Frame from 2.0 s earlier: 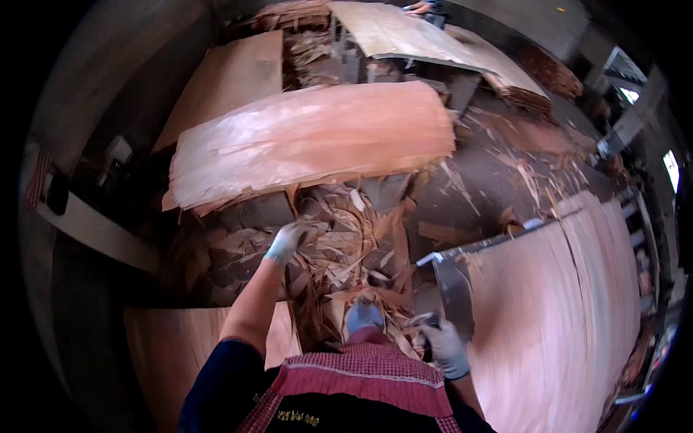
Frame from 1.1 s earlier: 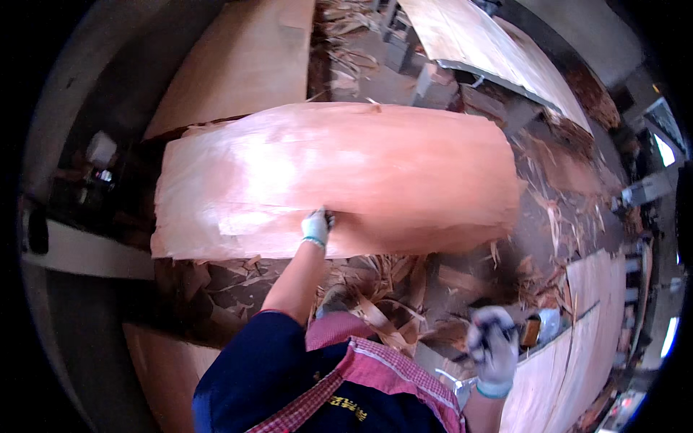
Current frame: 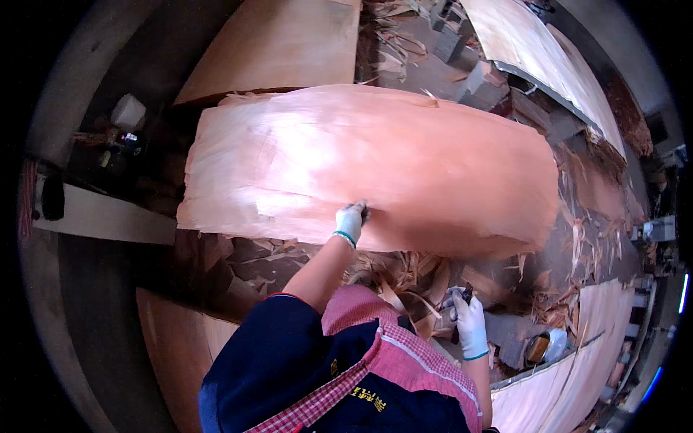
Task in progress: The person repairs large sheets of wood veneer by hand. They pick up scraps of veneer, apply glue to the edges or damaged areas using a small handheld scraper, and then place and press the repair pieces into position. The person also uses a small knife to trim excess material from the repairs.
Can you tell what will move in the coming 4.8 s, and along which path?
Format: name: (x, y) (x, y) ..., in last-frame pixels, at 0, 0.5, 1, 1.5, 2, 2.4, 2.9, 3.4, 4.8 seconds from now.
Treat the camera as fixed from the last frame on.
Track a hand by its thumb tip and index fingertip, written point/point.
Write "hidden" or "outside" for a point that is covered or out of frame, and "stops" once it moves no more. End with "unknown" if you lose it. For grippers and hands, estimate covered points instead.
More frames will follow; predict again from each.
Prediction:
small black-handled knife: (466, 296) (407, 190) (511, 416) outside outside outside outside outside hidden
narrow veneer repair sheet: (374, 220) (424, 174) (603, 215) (588, 375) outside outside outside outside (438, 420)
left hand: (364, 200)/(363, 204) (387, 182)/(385, 170) (513, 259)/(526, 246) (556, 371)/(573, 354) (558, 394)/(556, 392) (517, 398)/(509, 398) (540, 381)/(536, 382) (523, 422)/(520, 423) (459, 405)/(453, 405)
right hand: (456, 294)/(451, 294) (413, 205)/(429, 170) (668, 247)/(670, 243) unknown

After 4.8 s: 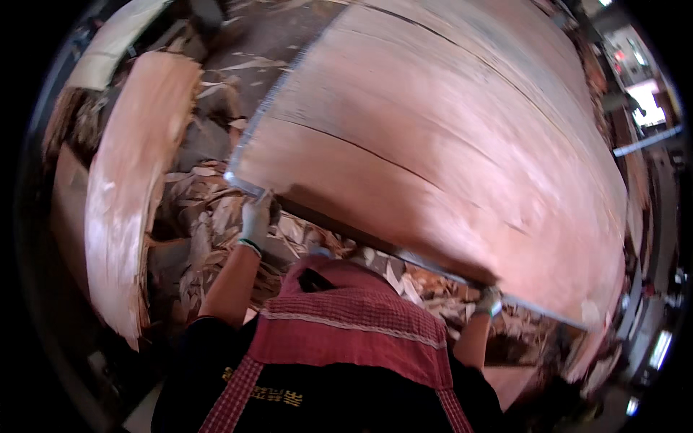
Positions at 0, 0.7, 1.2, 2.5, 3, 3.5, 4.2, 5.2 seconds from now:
small black-handled knife: hidden (293, 133) (380, 184) (540, 159) (613, 170) (644, 169) (622, 256) (299, 207)
narrow veneer repair sheet: (374, 211) (356, 209) (358, 208) (344, 217) stops
tapered veneer offcut: hidden hidden hidden (508, 161) (517, 206) stops
white tape strip: hidden hidden hidden hidden hidden hidden (649, 173) (273, 182)
left hand: (262, 195)/(266, 201) (271, 140)/(260, 127) (268, 140)/(255, 127) (263, 139)/(252, 127) (255, 145)/(245, 133) (334, 62)/(331, 41) (640, 194)/(638, 204) (264, 157)/(262, 154)
right hand: (484, 282)/(489, 281) (298, 139)/(305, 136) (384, 195)/(389, 190) (532, 161)/(531, 157) (623, 150)/(616, 147) (654, 151)/(650, 146) (624, 248)/(631, 243) (292, 208)/(296, 210)

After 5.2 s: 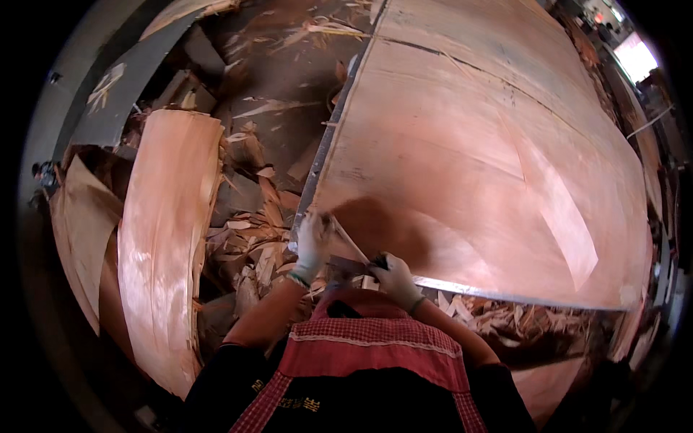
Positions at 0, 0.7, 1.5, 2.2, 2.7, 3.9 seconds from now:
small black-handled knife: (379, 262) (408, 227) (469, 252) (486, 283) (421, 302) (418, 307)
white tape strip: (350, 240) (388, 210) (461, 247) (487, 274) hidden hidden
thin veneer edge trimming: hidden hidden hidden hidden (459, 284) (431, 264)
left hand: (337, 216)/(332, 212) (348, 196)/(348, 175) (431, 238)/(443, 229) (486, 262)/(499, 259) (361, 263)/(369, 249) (368, 240)/(367, 238)
right hand: (373, 264)/(375, 265) (399, 229)/(401, 232) (457, 248)/(459, 253) (484, 279)/(482, 285) (425, 291)/(422, 281) (434, 286)/(420, 288)

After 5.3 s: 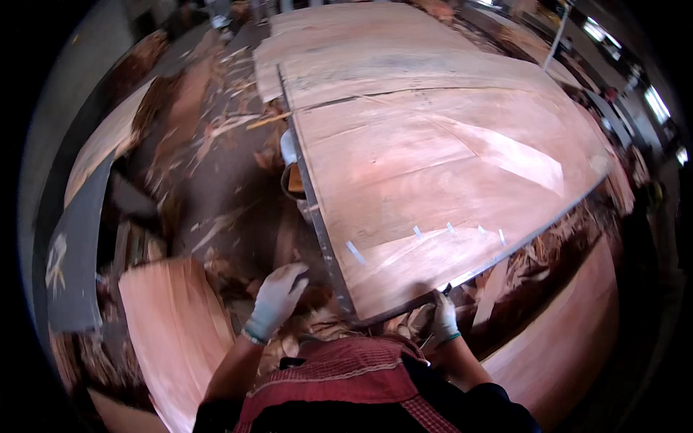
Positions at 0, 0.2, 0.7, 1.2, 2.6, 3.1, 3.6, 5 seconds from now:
small black-handled knife: (445, 292) (438, 284) (356, 281) (339, 280) hidden hidden (209, 246) (112, 229)
long thin wooden stick: (417, 90) (417, 90) (417, 90) (413, 81) (416, 80) (415, 99) (425, 113) (425, 113)
wide veneer repair sheet: hidden hidden hidden hidden hidden hidden (157, 332) (105, 276)
left hand: (305, 281)/(304, 268) (231, 258)/(233, 251) (255, 147)/(258, 141) (286, 136)/(284, 137) (298, 114)/(296, 121) (318, 132)/(314, 135) (263, 162)/(261, 167) (130, 230)/(135, 237)
right hand: (440, 290)/(437, 293) (428, 280)/(426, 276) (349, 264)/(348, 260) (348, 271)/(342, 267) (359, 284)/(361, 289) (307, 266)/(308, 267) (205, 237)/(206, 241) (115, 231)/(116, 231)

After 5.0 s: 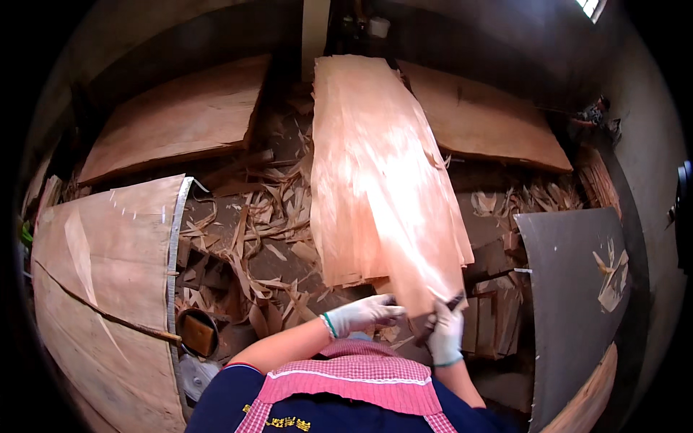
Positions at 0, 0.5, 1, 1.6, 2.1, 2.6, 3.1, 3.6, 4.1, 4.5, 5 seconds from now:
small black-handled knife: (449, 306) hidden hidden hidden hidden outside (101, 406) (93, 371) (87, 398) (101, 403) (112, 405)
wide veneer repair sheet: (401, 200) (425, 268) (427, 315) outside hidden hidden outside (88, 368) (57, 319) (85, 340) (97, 349)
left hand: (401, 302)/(405, 300) (375, 211)/(373, 217) (289, 261)/(296, 253) unknown
right hand: (441, 302)/(440, 305) outside (527, 318)/(525, 302) outside outside (115, 432)/(112, 429) (87, 393)/(89, 395) (81, 358)/(80, 350) unknown

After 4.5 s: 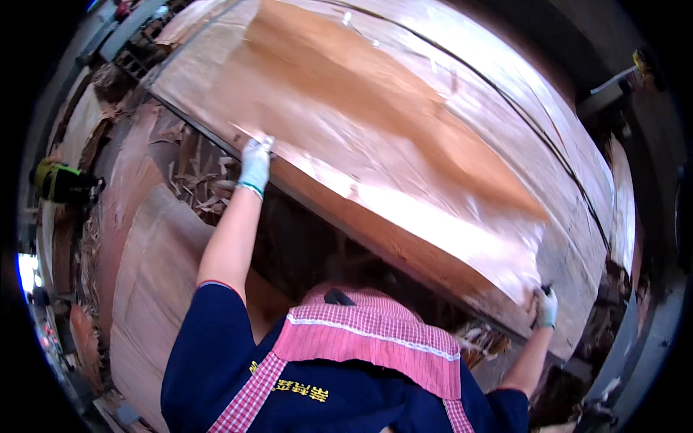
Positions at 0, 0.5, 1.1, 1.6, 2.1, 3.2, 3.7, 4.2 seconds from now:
small black-handled knife: (544, 290) (515, 294) (470, 243) (305, 156) hidden (393, 177) (475, 300) (504, 303)
wide veneer repair sheet: (384, 162) (394, 188) (378, 167) (365, 138) (373, 151) stops
left hand: (270, 137)/(269, 138) (263, 151)/(256, 152) (268, 151)/(252, 138) (230, 124)/(234, 114) (239, 123)/(232, 111) (335, 164)/(343, 147) (407, 211)/(418, 194) (408, 206)/(419, 192)
right hand: (536, 288)/(537, 288) (504, 289)/(508, 289) (468, 247)/(469, 244) (305, 165)/(306, 158) (253, 172)/(261, 164) (396, 178)/(398, 174) (473, 305)/(478, 304) (494, 297)/(494, 301)

